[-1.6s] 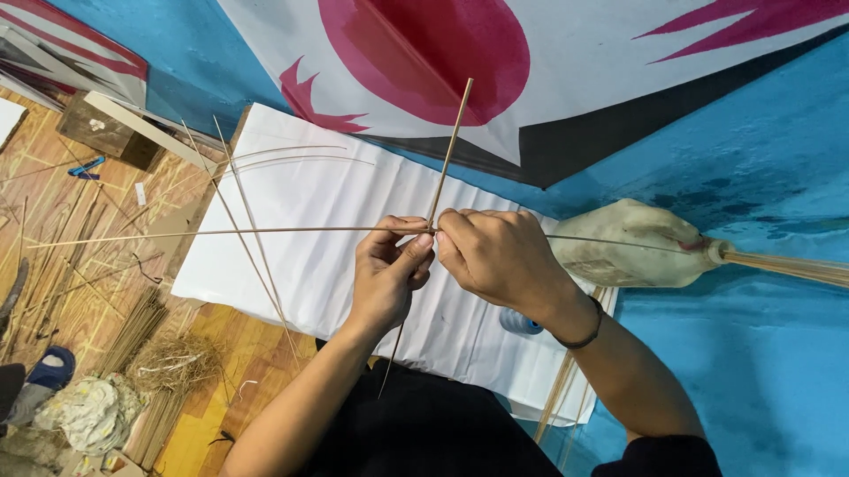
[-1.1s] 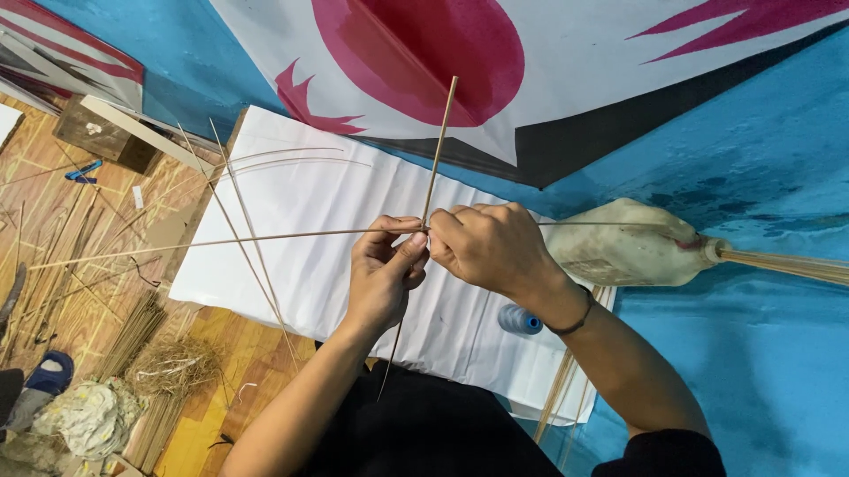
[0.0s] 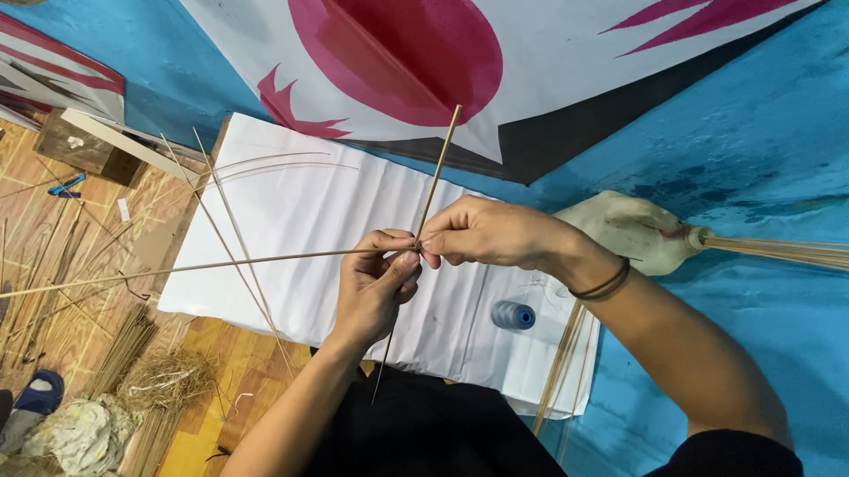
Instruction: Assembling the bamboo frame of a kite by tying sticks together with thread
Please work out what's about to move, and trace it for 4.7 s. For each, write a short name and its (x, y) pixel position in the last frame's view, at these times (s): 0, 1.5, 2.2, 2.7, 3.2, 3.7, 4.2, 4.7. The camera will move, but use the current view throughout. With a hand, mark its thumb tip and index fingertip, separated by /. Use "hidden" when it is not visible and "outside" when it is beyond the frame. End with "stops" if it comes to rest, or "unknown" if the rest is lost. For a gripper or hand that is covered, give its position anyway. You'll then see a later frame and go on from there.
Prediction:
crossed bamboo kite frame: (417, 246) (402, 243) (403, 242) (401, 239) (408, 245) (407, 244) (396, 239) (404, 241)
left hand: (413, 251)/(409, 245) (400, 250)/(398, 244) (400, 247)/(399, 242) (402, 246)/(398, 240) (409, 250)/(406, 244) (406, 250)/(403, 244) (396, 244)/(394, 241) (403, 247)/(401, 243)
right hand: (430, 246)/(434, 269) (447, 228)/(417, 219) (434, 224)/(426, 243) (441, 227)/(410, 224) (429, 237)/(405, 242) (423, 239)/(428, 238) (445, 223)/(411, 224) (428, 234)/(409, 239)

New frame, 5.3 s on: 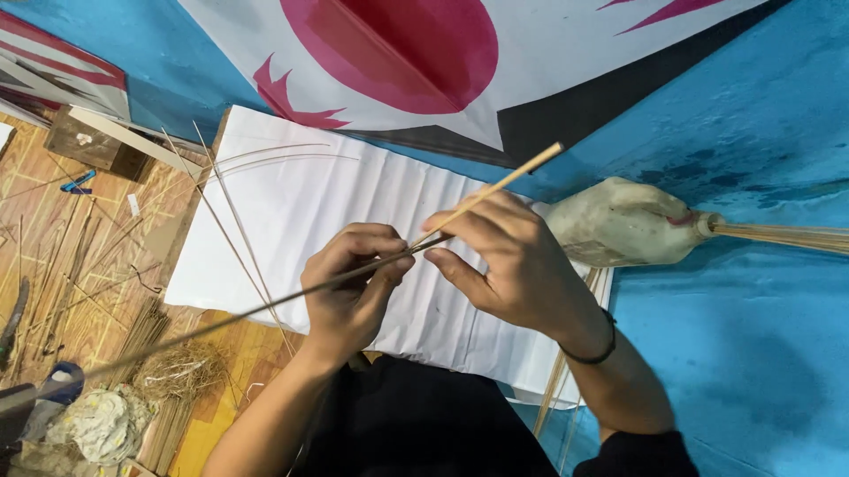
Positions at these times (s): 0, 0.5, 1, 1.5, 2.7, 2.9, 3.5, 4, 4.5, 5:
crossed bamboo kite frame: (410, 249) (399, 242) (392, 247) (401, 246) (397, 244) (401, 243) (398, 255) (402, 252) (407, 258) (399, 248)
left hand: (411, 255)/(400, 245) (392, 244)/(362, 238) (394, 236)/(376, 242) (395, 245)/(380, 246) (386, 244)/(384, 223) (391, 246)/(384, 222) (393, 252)/(392, 244) (392, 248)/(394, 244) (397, 252)/(406, 254) (388, 244)/(398, 246)
right hand: (430, 255)/(421, 230) (470, 290)/(480, 281) (409, 220)/(415, 244) (412, 241)/(417, 245) (429, 283)/(428, 271) (417, 242)/(406, 246) (421, 252)/(415, 258) (415, 265)/(410, 275) (431, 252)/(424, 260) (414, 266)/(411, 275)

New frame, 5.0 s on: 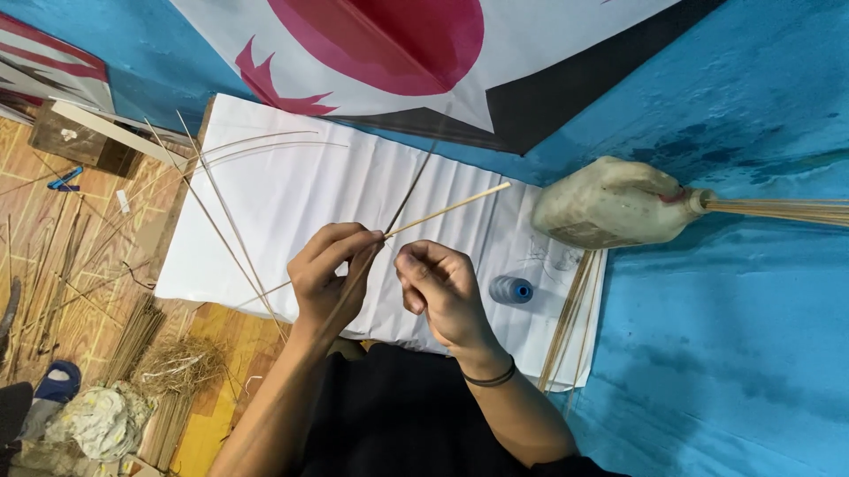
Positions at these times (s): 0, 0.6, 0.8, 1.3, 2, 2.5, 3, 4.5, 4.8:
crossed bamboo kite frame: (385, 237) (392, 244) (385, 237) (374, 236) (394, 272) (352, 229) (366, 236) (361, 238) (387, 272)
left hand: (373, 233)/(383, 235) (383, 243)/(374, 241) (375, 238)/(366, 237) (370, 236)/(372, 231) (382, 267)/(386, 274) (348, 230)/(349, 224) (361, 237)/(361, 231) (359, 239)/(360, 226) (388, 271)/(387, 265)
right hand: (402, 256)/(399, 265) (419, 248)/(416, 258) (403, 261)/(404, 273) (414, 230)/(413, 238) (410, 263)/(430, 263) (389, 239)/(391, 247) (381, 234)/(369, 205) (383, 225)/(385, 230) (388, 249)/(396, 252)

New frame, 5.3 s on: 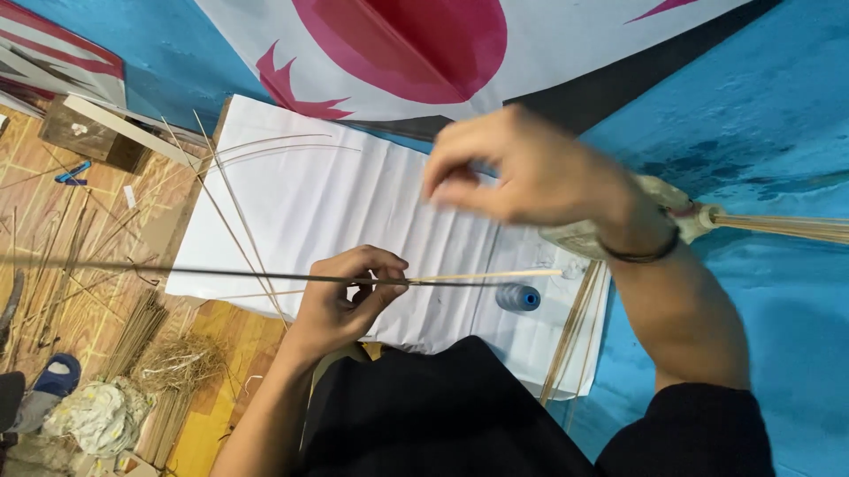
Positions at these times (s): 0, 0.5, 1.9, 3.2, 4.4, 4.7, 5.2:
crossed bamboo kite frame: (405, 281) (311, 241) (323, 231) (282, 203) (275, 182) (321, 194) (289, 184)
blue thread spool: (517, 298) (517, 298) (482, 310) (501, 310) stops
left hand: (400, 288)/(404, 272) (311, 251)/(309, 231) (328, 236)/(342, 242) (289, 207)/(304, 210) (285, 188)/(300, 186) (332, 194)/(349, 195) (322, 232)/(290, 190)
right hand: (437, 196)/(434, 200) (601, 255)/(600, 258) (466, 333)/(467, 297) (432, 279)/(434, 275) (516, 173)/(523, 172) (530, 173)/(538, 171) (525, 194)/(521, 193)

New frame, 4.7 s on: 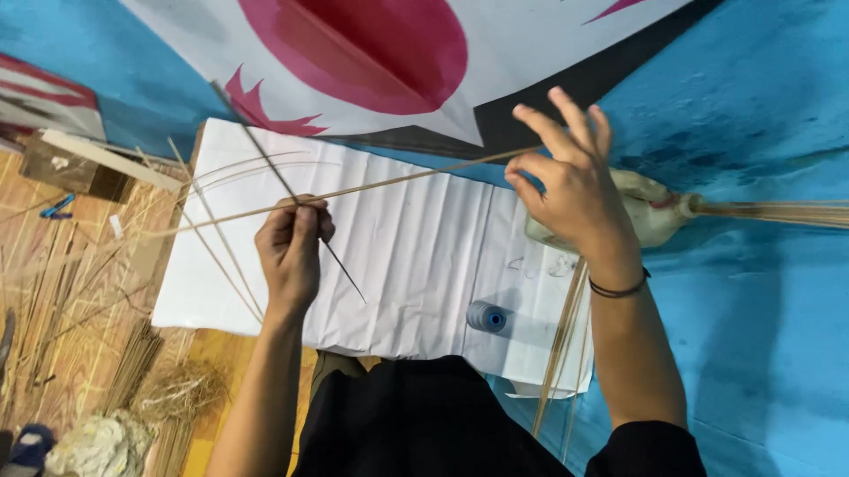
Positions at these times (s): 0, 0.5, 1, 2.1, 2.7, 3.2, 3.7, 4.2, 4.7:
crossed bamboo kite frame: (297, 204) (263, 196) (307, 208) (393, 273) (385, 273) (356, 239) (366, 258) (378, 273) (360, 267)
left hand: (308, 204)/(326, 203) (301, 241)/(267, 201) (303, 208)/(313, 201) (380, 261)/(392, 266) (369, 266)/(388, 271) (345, 234)/(359, 236) (352, 247)/(363, 257) (370, 266)/(378, 273) (352, 261)/(363, 267)
right hand: (507, 172)/(514, 170) (501, 194)/(497, 193) (518, 236)/(520, 231) (410, 258)/(406, 260) (413, 265)/(403, 268) (386, 275)/(372, 271) (421, 240)/(418, 245) (389, 214)/(393, 220) (447, 244)/(456, 248)

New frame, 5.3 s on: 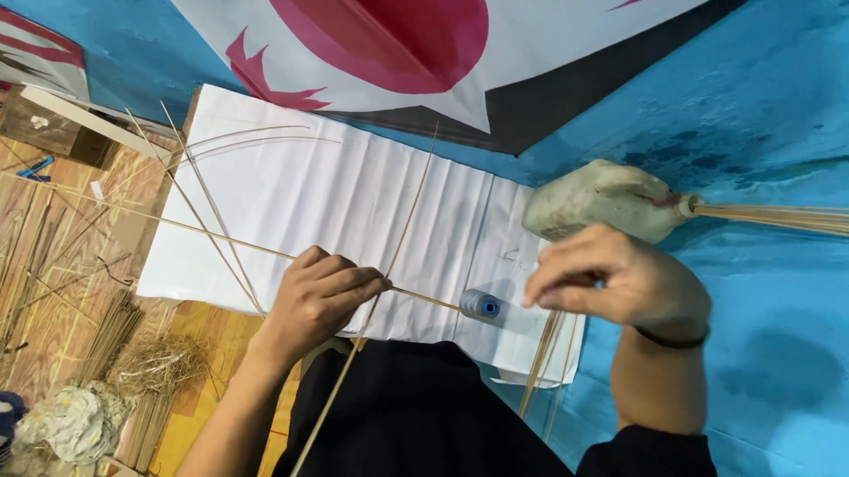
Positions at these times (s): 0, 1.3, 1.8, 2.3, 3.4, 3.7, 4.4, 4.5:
crossed bamboo kite frame: (383, 285) (347, 257) (322, 292) (319, 298) (414, 256) (396, 247) (381, 247) (385, 261)
left hand: (383, 285)/(383, 284) (331, 249)/(341, 256) (307, 285)/(314, 293) (310, 301)/(314, 301) (409, 256)/(413, 255) (392, 248)/(389, 251) (370, 241)/(375, 248) (376, 253)/(376, 256)
right hand: (547, 310)/(536, 309) (350, 271)/(338, 236) (352, 287)/(342, 300) (326, 302)/(322, 311) (430, 250)/(426, 260) (404, 195)/(399, 204) (425, 217)/(421, 223) (407, 208)/(405, 210)

